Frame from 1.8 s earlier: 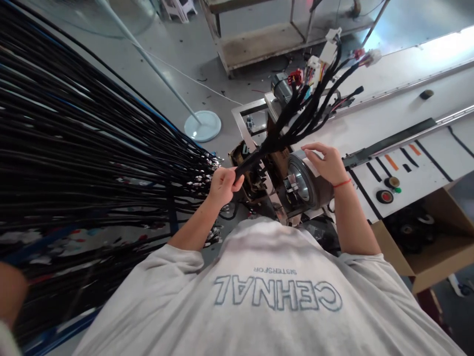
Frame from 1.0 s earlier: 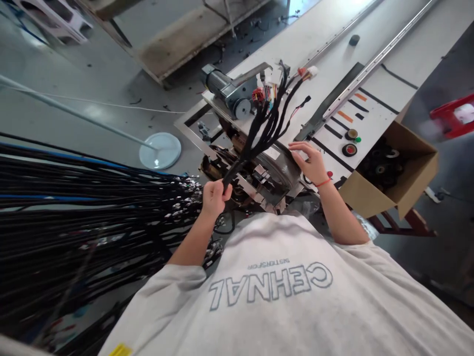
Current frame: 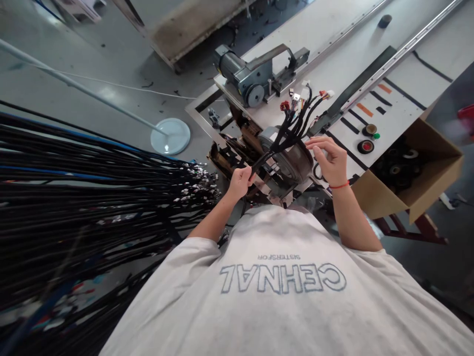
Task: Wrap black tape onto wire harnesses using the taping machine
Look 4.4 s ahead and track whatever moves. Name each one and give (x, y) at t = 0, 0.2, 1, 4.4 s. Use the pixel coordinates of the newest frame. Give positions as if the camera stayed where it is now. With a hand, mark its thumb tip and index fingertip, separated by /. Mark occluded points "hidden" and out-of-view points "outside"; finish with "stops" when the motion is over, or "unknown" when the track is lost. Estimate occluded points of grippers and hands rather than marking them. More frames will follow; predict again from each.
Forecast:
black wire harness with coloured connectors: (276, 146) (272, 144) (275, 139) (190, 201)
left hand: (249, 166)/(249, 184) (247, 166)/(248, 184) (257, 155)/(260, 164) unknown
right hand: (315, 147)/(305, 152) (311, 148)/(303, 151) (296, 152)/(294, 147) (250, 227)/(247, 225)

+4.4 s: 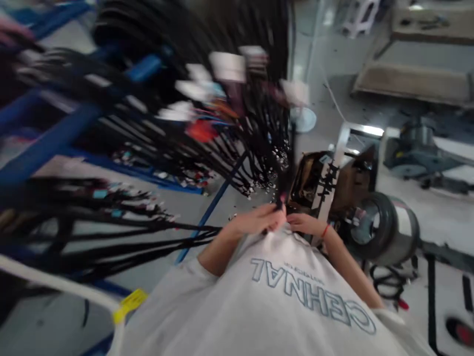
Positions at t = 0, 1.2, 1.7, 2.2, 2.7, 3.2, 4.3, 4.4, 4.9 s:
black wire harness with coloured connectors: (284, 168) (451, 270) (321, 244) (343, 215) (346, 213) (345, 215) (389, 213) (391, 214) (380, 220)
right hand: (289, 227)/(283, 221) outside (332, 227)/(323, 234) (353, 214)/(349, 211) (338, 218)/(341, 217) (346, 218)/(340, 216) (429, 222)/(416, 222) (434, 220)/(425, 223) (454, 247)/(445, 258)

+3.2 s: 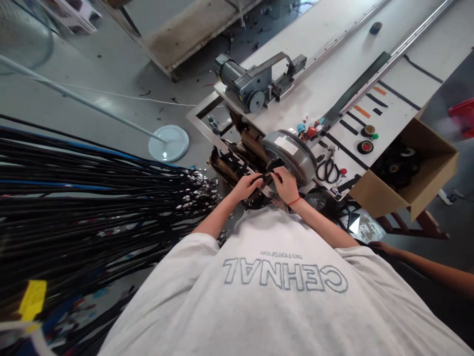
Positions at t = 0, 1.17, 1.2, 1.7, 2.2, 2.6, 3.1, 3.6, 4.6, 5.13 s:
black wire harness with coloured connectors: (270, 172) (284, 135) (286, 133) (289, 141) (293, 142) (267, 178) (265, 182) (264, 181) (272, 181) (269, 175)
left hand: (264, 179)/(265, 180) (274, 167)/(275, 167) (273, 166)/(274, 166) (277, 167)/(281, 166) (284, 168)/(285, 164) (258, 194)/(256, 197) (261, 190)/(257, 196) (251, 187)/(247, 203) (268, 181)/(266, 187) (260, 188)/(257, 178)
right hand: (272, 173)/(269, 175) (299, 117)/(298, 122) (299, 111)/(301, 116) (324, 108)/(328, 118) (335, 115)/(327, 111) (364, 144)/(370, 140) (365, 142)/(373, 138) (341, 167)/(362, 170) (349, 168)/(365, 171) (349, 168)/(365, 164)

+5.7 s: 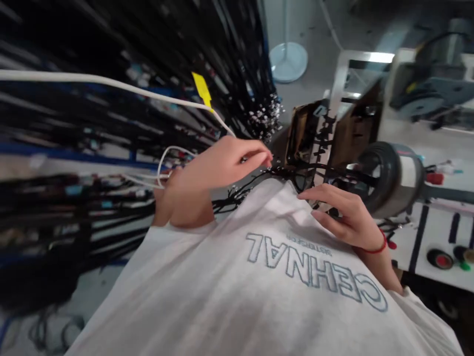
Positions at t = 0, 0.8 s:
left hand: (262, 164)/(258, 167) (248, 175)/(250, 167)
right hand: (309, 216)/(294, 203) (300, 199)/(291, 189)

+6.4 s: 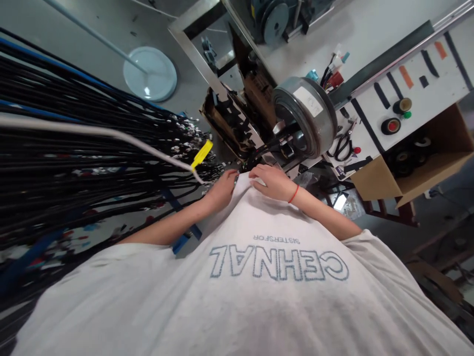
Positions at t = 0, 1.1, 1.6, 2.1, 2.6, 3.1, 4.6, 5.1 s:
left hand: (239, 187)/(241, 181) (231, 181)/(235, 181) unknown
right hand: (251, 183)/(250, 181) (308, 168)/(302, 164) (313, 164)/(307, 159) (359, 152)/(352, 146) (348, 152)/(344, 150) (259, 191)/(253, 183) (248, 190)/(244, 186) (270, 183)/(264, 177)

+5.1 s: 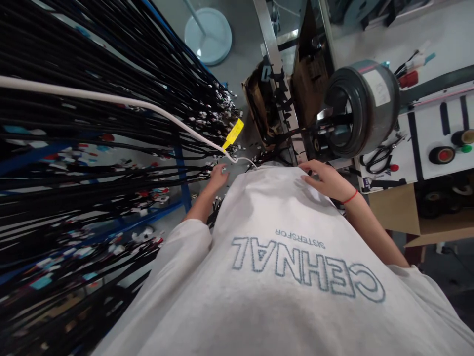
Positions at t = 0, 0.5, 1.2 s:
right hand: (303, 177)/(297, 169) (318, 171)/(310, 165) (464, 147)/(444, 140)

